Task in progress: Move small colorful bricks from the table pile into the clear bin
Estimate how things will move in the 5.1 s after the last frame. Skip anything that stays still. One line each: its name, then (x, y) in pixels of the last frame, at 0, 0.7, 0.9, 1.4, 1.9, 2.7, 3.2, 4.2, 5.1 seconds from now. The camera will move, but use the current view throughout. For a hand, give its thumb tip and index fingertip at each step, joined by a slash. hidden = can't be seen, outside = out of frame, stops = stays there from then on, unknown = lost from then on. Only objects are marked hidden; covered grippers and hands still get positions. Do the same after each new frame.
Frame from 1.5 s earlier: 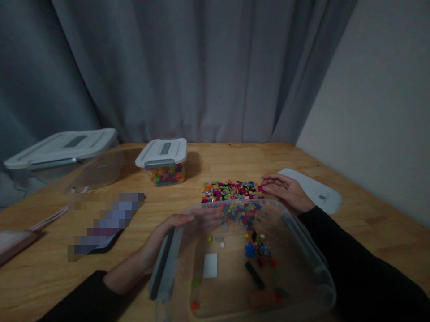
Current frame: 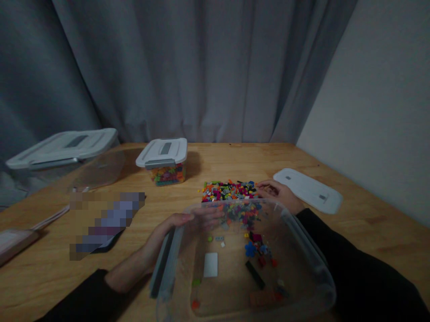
small dark red brick: hidden hidden hidden hidden hidden hidden (258, 190) (263, 239) (263, 239)
right hand: (259, 192)/(257, 188) (252, 205)/(250, 197) stops

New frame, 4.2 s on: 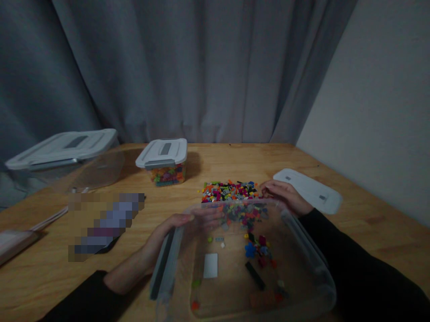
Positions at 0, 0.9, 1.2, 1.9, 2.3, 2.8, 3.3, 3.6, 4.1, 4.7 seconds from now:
left hand: (193, 219)/(216, 212) (194, 217)/(216, 210) (196, 217)/(213, 213) (196, 217)/(213, 212) (196, 217)/(212, 214) (198, 216)/(213, 217) (197, 218)/(208, 221) (198, 218)/(216, 212) (198, 216)/(203, 223) (196, 217)/(206, 220)
right hand: (267, 188)/(261, 190) (257, 205)/(253, 198) (258, 203)/(253, 199) (256, 202)/(252, 200) (256, 203)/(251, 198) (257, 202)/(251, 196) (258, 201)/(251, 195) (257, 202)/(251, 195) (258, 197)/(255, 196) (268, 192)/(265, 195)

